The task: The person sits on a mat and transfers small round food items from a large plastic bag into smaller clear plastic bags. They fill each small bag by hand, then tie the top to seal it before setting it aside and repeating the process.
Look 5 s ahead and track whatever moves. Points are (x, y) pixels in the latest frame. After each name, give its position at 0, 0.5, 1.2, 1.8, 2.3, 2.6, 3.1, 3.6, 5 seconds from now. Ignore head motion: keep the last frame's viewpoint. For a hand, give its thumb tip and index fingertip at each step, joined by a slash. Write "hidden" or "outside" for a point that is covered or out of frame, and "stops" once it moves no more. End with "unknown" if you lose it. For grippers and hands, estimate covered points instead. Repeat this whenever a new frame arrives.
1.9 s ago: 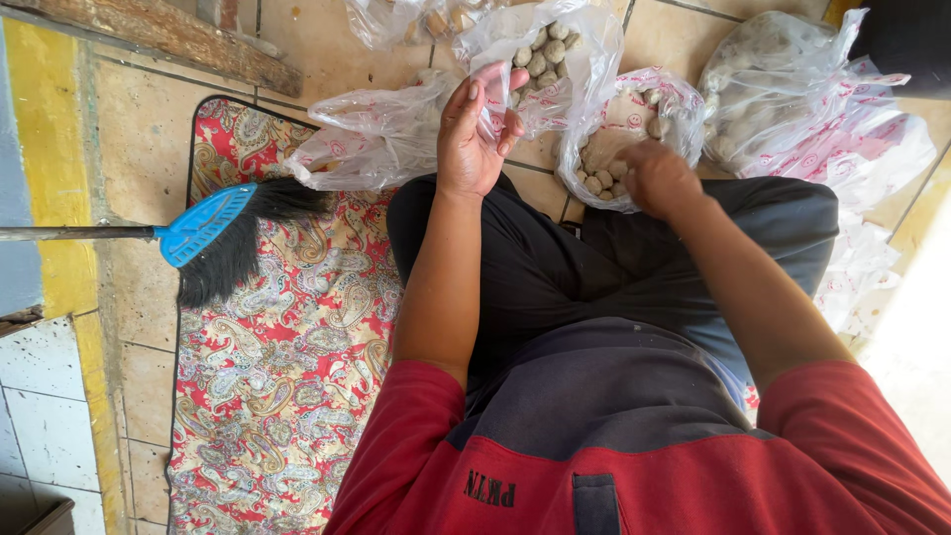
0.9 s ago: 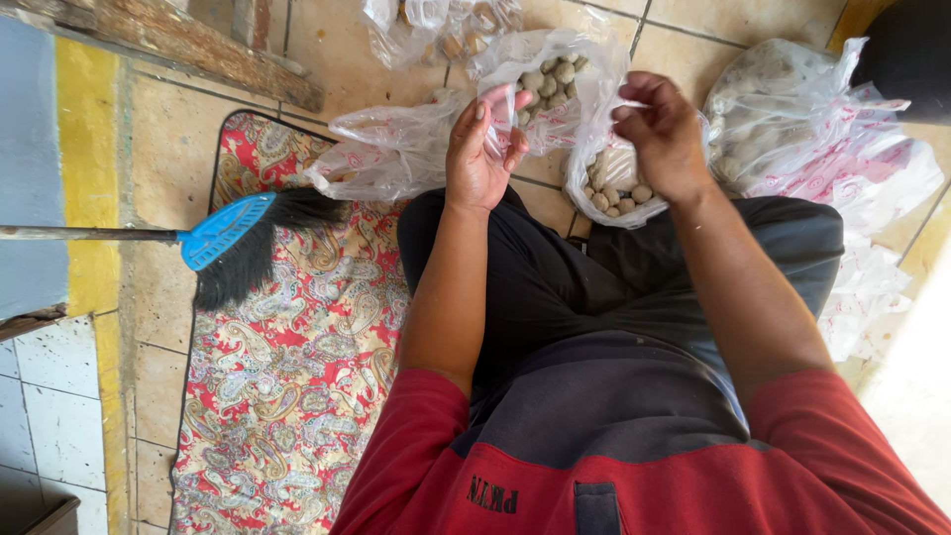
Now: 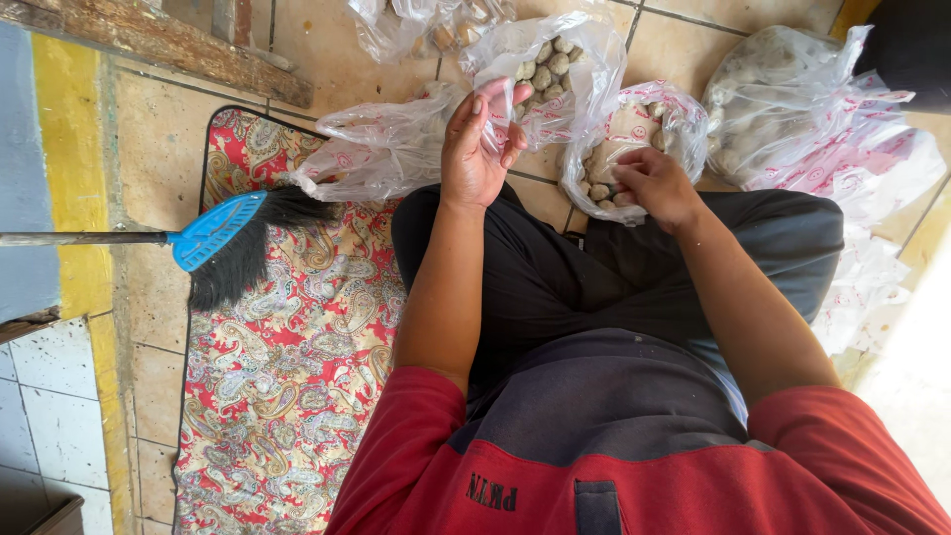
clear plastic bag of meatballs: (545, 77) (554, 85) (556, 89) (561, 91) stops
left hand: (476, 100)/(501, 81) (481, 105)/(506, 87) (481, 120)/(506, 103) (491, 109)/(516, 92) (493, 108)/(516, 90) (488, 109)/(511, 91) (492, 118)/(517, 102) (492, 115)/(518, 99) (489, 110)/(513, 92)
right hand: (613, 167)/(613, 161) (700, 105)/(711, 84) (638, 151)/(642, 116) (664, 111)/(666, 89) (703, 176)/(711, 163) (645, 177)/(643, 155) (635, 145)/(632, 117) (606, 150)/(590, 161) (665, 130)/(667, 114)

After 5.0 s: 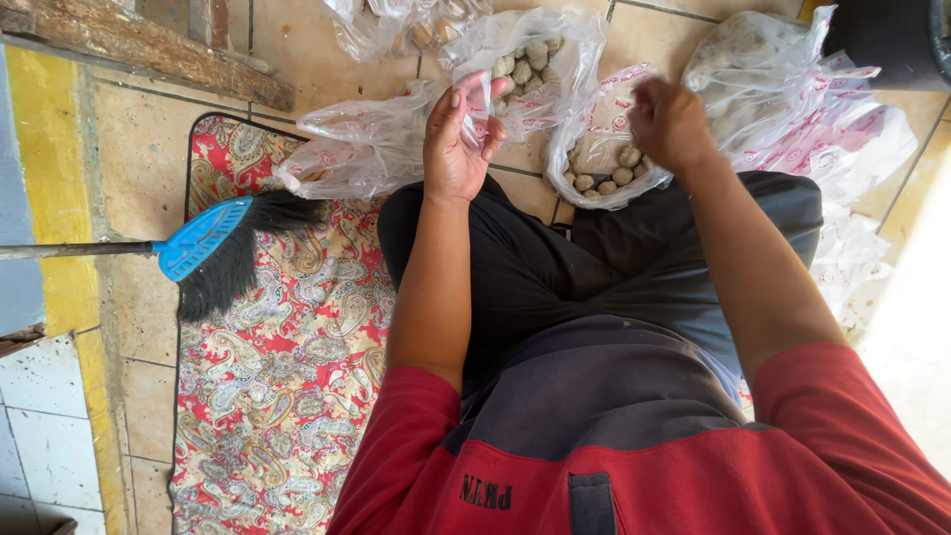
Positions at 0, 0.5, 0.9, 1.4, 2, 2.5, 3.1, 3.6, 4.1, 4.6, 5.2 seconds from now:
right hand: (633, 110)/(635, 94) (612, 158)/(610, 139) (600, 112)/(605, 87) (628, 146)/(633, 124) (598, 117)/(602, 83) (614, 173)/(614, 166) (596, 101)/(601, 81) (586, 184)/(584, 168) (580, 116)/(580, 91) (576, 155)/(592, 127) (557, 158)/(557, 141)

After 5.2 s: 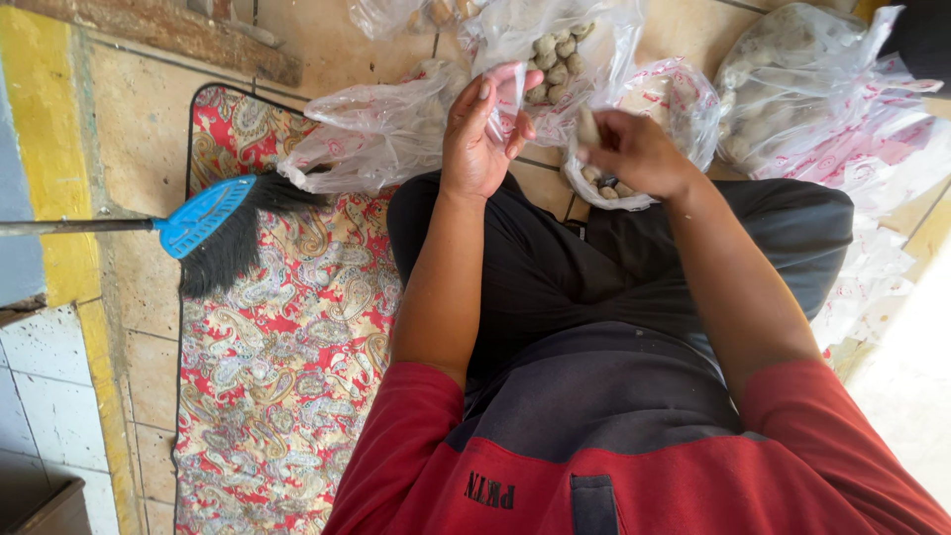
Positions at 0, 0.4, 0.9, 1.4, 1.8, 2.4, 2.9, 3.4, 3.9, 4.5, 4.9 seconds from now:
clear plastic bag of meatballs: (560, 65) (553, 63) (555, 58) (553, 57) (546, 60) (558, 67) (650, 261) (679, 295) (633, 309) (673, 421) (723, 383)
pink-printed plastic bag of meatballs with rolled rim: (648, 131) (648, 131) (648, 131) (643, 140) (673, 195) outside stops
left hand: (482, 87)/(512, 68) (476, 83)/(504, 60) (479, 82)/(505, 61) (465, 70)/(488, 37) (461, 65)/(476, 26) (531, 21)/outside (530, 243)/(565, 195) (591, 276)/(610, 254) (714, 428)/(748, 372) (721, 335)/(741, 291) (701, 296)/(711, 280)
right hand: (583, 151)/(585, 132) (604, 153)/(602, 141) (597, 171)/(604, 162) (683, 103)/(700, 76) (744, 171)/(741, 162) (587, 59)/outside (771, 197)/(766, 171) (780, 247)/(755, 233) (667, 344)/(690, 273) (648, 497)/(650, 445) (758, 378)/(773, 318)

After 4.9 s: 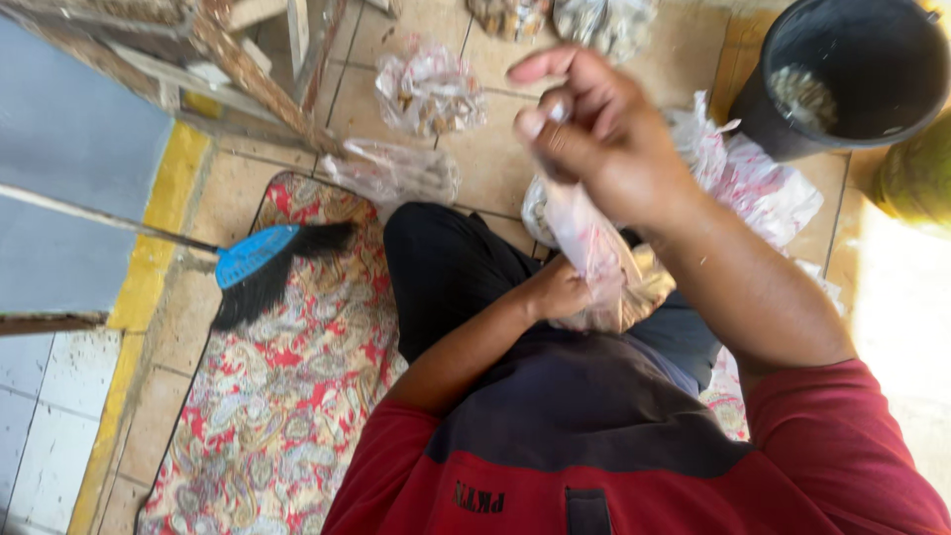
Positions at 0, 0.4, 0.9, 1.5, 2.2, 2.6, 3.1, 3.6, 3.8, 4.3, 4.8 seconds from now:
clear plastic bag of meatballs: (612, 282) (492, 256) (421, 263) (429, 276) (557, 251) (533, 203) (526, 283) (489, 290) (484, 283) (433, 257) (418, 268)
left hand: (621, 276)/(625, 263) (502, 264)/(494, 247) (418, 247)/(410, 236) (445, 254)/(437, 234) (500, 281)/(539, 301) (537, 209)/(567, 228) (506, 281)/(491, 271) (454, 283)/(444, 279) (454, 288)/(439, 287) (399, 297)/(418, 285) (394, 305)/(439, 270)
right hand: (530, 123)/(523, 87) (553, 121)/(546, 90) (427, 176)/(418, 143) (445, 272)/(417, 243) (513, 280)/(519, 269) (562, 292)/(558, 301) (507, 215)/(499, 224) (469, 209)/(469, 208) (465, 240)/(462, 234) (440, 287)/(442, 273) (440, 300)/(428, 276)

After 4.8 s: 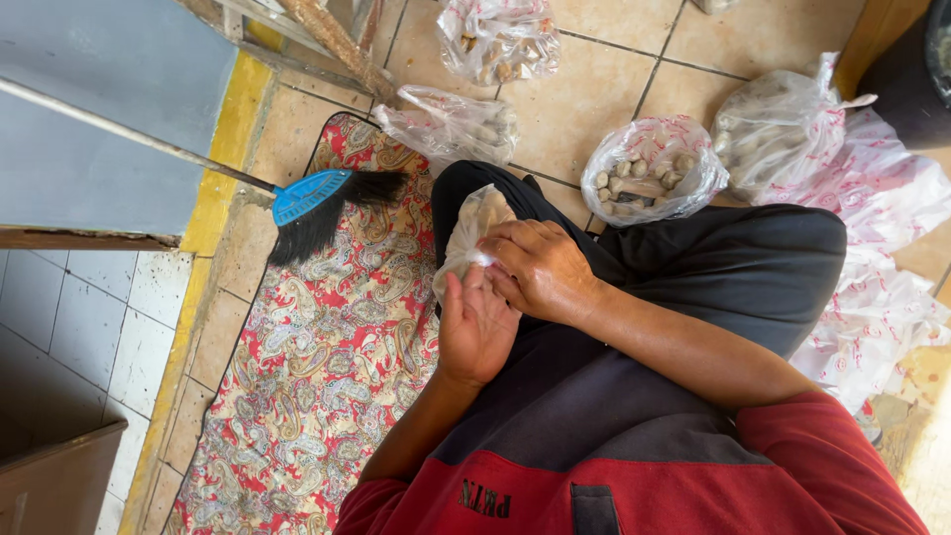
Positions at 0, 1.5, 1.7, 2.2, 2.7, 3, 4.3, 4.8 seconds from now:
clear plastic bag of meatballs: (475, 238) (482, 248) (475, 254) (473, 257) (627, 178) (691, 7) hidden hidden
left hand: (447, 273)/(497, 239) (495, 302)/(492, 300) (498, 307)/(494, 305) (538, 317)/(522, 307) (504, 198)/(485, 174) (499, 198)/(487, 182) unknown
right hand: (494, 274)/(485, 248) (489, 302)/(476, 265) (486, 294)/(482, 267) (495, 267)/(510, 262) (632, 157)/(633, 168) outside (853, 186)/(800, 172) (848, 185)/(798, 176)

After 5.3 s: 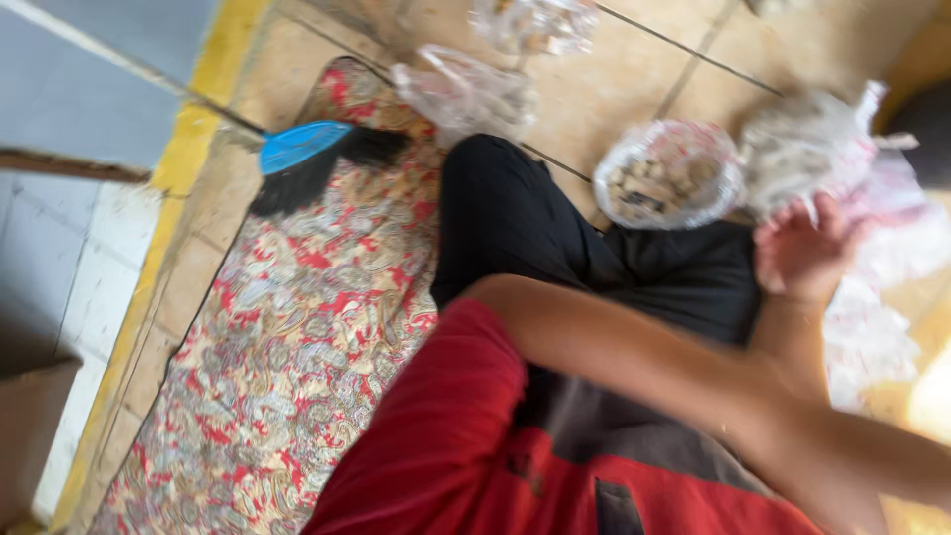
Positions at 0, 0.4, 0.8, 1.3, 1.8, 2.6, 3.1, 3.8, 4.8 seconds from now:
pink-printed plastic bag of meatballs with rolled rim: (669, 175) (667, 178) (664, 181) (663, 178) (643, 191) (644, 179) (657, 164) stops
right hand: (873, 220)/(821, 199) (695, 185)/(746, 144) (708, 191)/(719, 158) (721, 171)/(741, 153) (676, 195)/(687, 159) (603, 211)/(607, 201) (804, 166)/(856, 167) (798, 157)/(893, 157) (791, 150)/(861, 158)

